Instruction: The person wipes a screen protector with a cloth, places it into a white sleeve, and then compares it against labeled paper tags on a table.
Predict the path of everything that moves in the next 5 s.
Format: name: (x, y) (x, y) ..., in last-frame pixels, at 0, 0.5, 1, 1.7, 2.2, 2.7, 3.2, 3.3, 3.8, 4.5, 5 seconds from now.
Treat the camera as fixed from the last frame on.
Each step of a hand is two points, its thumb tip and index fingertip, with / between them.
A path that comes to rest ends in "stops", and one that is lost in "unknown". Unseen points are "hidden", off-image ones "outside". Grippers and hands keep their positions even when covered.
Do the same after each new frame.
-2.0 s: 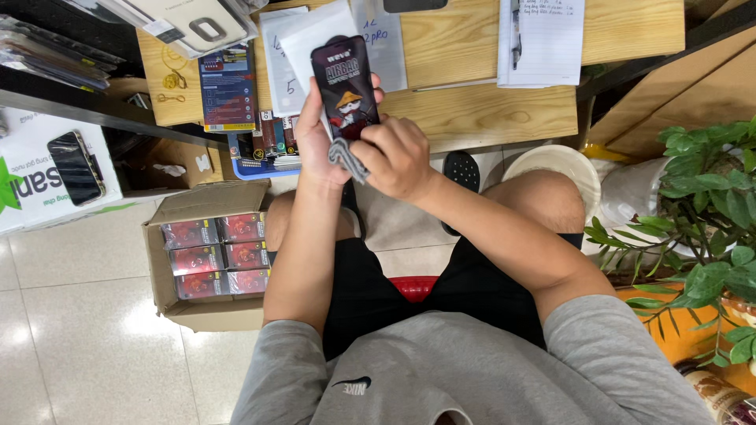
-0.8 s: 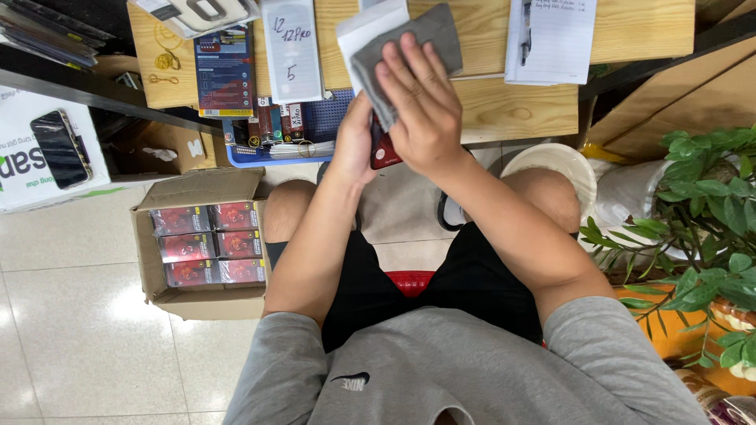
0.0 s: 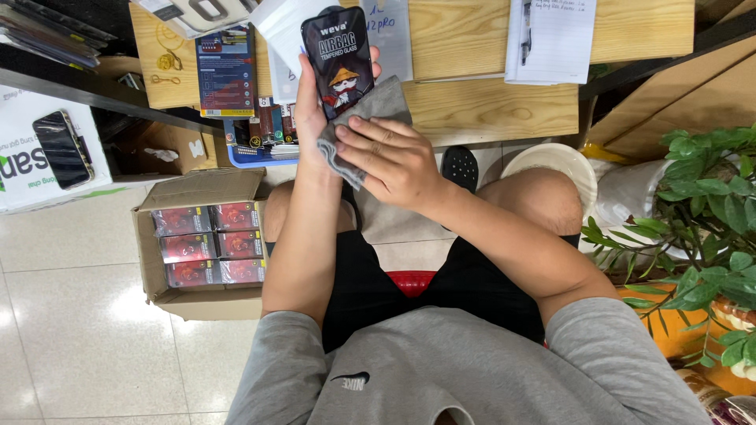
black and red Weva screen protector: (340, 71) (340, 70) (389, 140) (354, 69) (321, 68) (321, 75) (349, 85) (352, 87) (356, 89) (359, 88) (362, 90)
gray cleaning cloth: (366, 128) (370, 133) (392, 66) (376, 101) (358, 140) (443, 92) (470, 52) (467, 57) (461, 48) (465, 41) (465, 41)
white sleeve marked '12 12pro': (293, 29) (285, 28) (367, 35) (302, 31) (252, 24) (257, 26) (300, 27) (302, 26) (311, 26) stops
left hand: (301, 57)/(362, 49) (302, 54)/(349, 33) (379, 80)/(400, 72) (321, 62)/(373, 48) (278, 52)/(340, 27) (271, 58)/(344, 37) (304, 63)/(374, 50) (307, 63)/(379, 52) (313, 63)/(383, 53) (316, 63)/(387, 55) (320, 64)/(390, 55)
right hand: (350, 156)/(337, 146) (384, 140)/(389, 151) (392, 83)/(382, 56) (354, 135)/(341, 115) (353, 169)/(339, 160) (466, 57)/(450, 54) (481, 52)/(473, 26) (476, 49)/(469, 24) (452, 51)/(459, 14) (426, 88)/(432, 56) (426, 89)/(436, 55)

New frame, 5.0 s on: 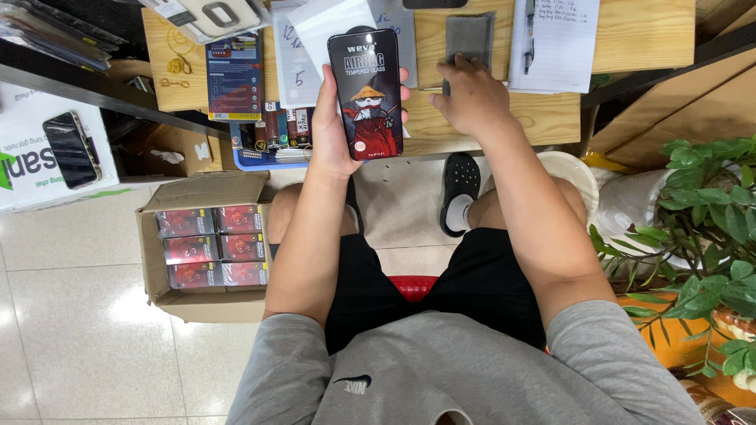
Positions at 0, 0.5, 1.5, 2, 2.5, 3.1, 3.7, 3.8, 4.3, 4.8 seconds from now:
right hand: (428, 95)/(439, 63) (428, 95)/(437, 66) (425, 87)/(438, 60) (427, 86)/(438, 58) (425, 85)/(437, 56) (424, 87)/(436, 58) (423, 86)/(435, 60) (422, 85)/(435, 59) (425, 82)/(434, 57) (425, 73)/(432, 45)

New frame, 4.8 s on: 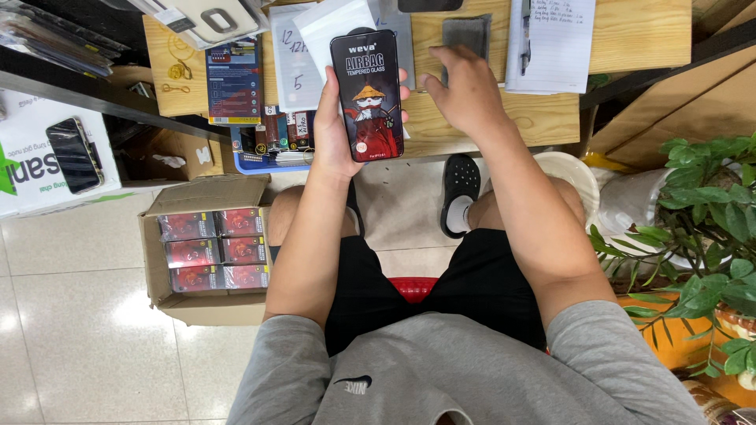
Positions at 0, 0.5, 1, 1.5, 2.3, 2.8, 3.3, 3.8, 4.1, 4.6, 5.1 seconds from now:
black and red Weva screen protector: (367, 96) (363, 94) (377, 98) (415, 127) (462, 79) (443, 84) (426, 95) (425, 95) (425, 96) (425, 96) (434, 89)
white sleeve marked '12 12pro': (327, 32) (324, 30) (344, 36) (391, 67) (392, 95) (392, 92) (375, 86) stops
left hand: (328, 71)/(392, 62) (325, 71)/(383, 58) (342, 68)/(400, 64) (393, 86)/(441, 104) (389, 89)/(381, 116) (385, 91)/(395, 96) (362, 80)/(378, 85) (362, 80)/(378, 85) stops
right hand: (423, 76)/(430, 48) (424, 75)/(429, 52) (431, 50)/(422, 36) (441, 60)/(412, 36) (525, 1)/(491, 31) (507, 14)/(473, 43) (495, 30)/(462, 55) (493, 32)/(462, 52) (491, 33)/(461, 54) (488, 34)/(460, 56) (505, 26)/(473, 37)

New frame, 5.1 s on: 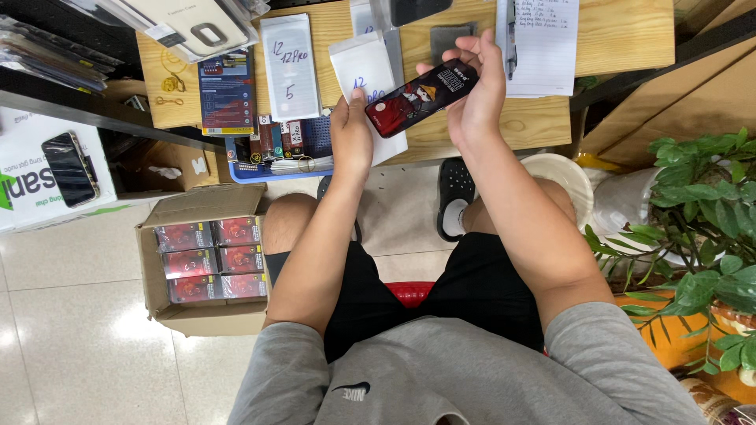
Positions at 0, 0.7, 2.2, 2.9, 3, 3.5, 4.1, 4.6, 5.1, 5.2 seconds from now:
black and red Weva screen protector: (422, 98) (426, 100) (454, 92) (473, 80) (475, 78) (475, 82) (453, 86) (417, 85) (397, 79) (396, 79)
white sleeve marked '12 12pro': (367, 96) (378, 97) (385, 107) (392, 138) (392, 140) (400, 161) (428, 171) (413, 145) (401, 132) (400, 131)
left hand: (355, 91)/(372, 91) (369, 94)/(387, 91) (377, 95)/(389, 111) (396, 119)/(401, 125) (401, 126)/(402, 132) (416, 150)/(414, 157) (427, 147)/(434, 152) (411, 117)/(410, 134) (396, 104)/(401, 113) (396, 104)/(402, 111)
right hand: (488, 36)/(458, 47) (486, 42)/(451, 41) (493, 18)/(443, 45) (536, 4)/(486, 18) (538, 2)/(490, 12) (541, 8)/(479, 11) (503, 17)/(459, 28) (431, 61)/(404, 65) (411, 86)/(400, 71) (411, 87)/(401, 69)

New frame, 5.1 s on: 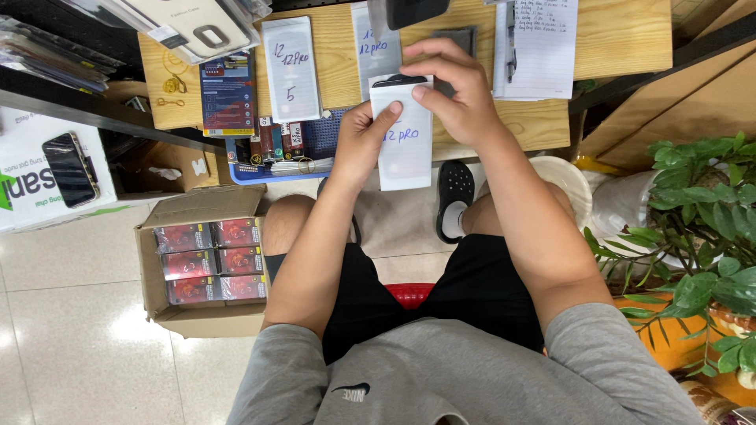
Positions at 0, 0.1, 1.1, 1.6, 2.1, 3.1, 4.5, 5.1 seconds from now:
white sleeve marked '12 12pro': (403, 133) (402, 132) (375, 90) (386, 84) (388, 84) (379, 85) (367, 54) (379, 49)
left hand: (398, 106)/(403, 114) (398, 105)/(404, 112) (352, 84)/(362, 79) (373, 93)/(361, 88) (377, 92)/(368, 87) (316, 81)/(306, 73) (386, 101)/(360, 81) (299, 96)/(305, 122)
right hand: (413, 87)/(402, 72) (413, 88)/(403, 70) (394, 124)/(391, 118) (406, 83)/(435, 69) (397, 87)/(435, 33) (426, 90)/(414, 75) (384, 101)/(394, 81) (395, 97)/(400, 82)

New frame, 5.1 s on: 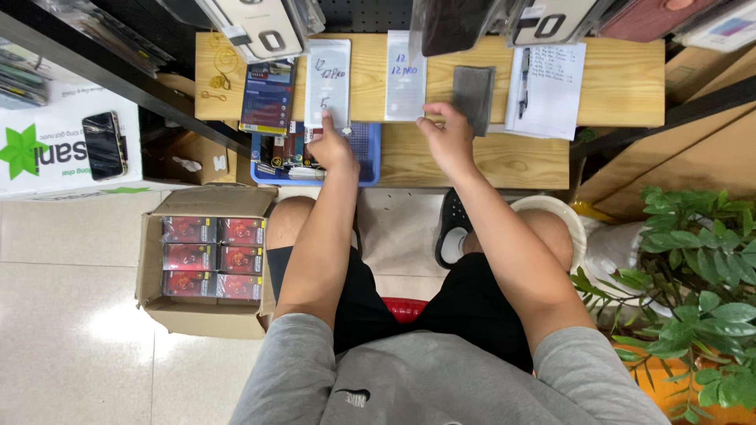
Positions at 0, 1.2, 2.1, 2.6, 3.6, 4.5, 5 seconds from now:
white sleeve marked '12 12Pro 5': (327, 84) (380, 121) (387, 117) (378, 116) (436, 170) (445, 175) (426, 201)
black and red Weva screen protector: hidden hidden (381, 64) (370, 58) (454, 113) (491, 107) (437, 141)
left hand: (331, 109)/(330, 133) (360, 97)/(380, 92) (354, 84)/(417, 95) (343, 84)/(407, 92) (427, 153)/(460, 155) (429, 137)/(478, 157) (411, 121)/(461, 138)
right hand: (418, 120)/(423, 108) (390, 145)/(384, 148) (390, 159)/(389, 154) (389, 163)/(389, 162) (480, 122)/(446, 84) (550, 70)/(512, 48) (474, 101)/(447, 83)

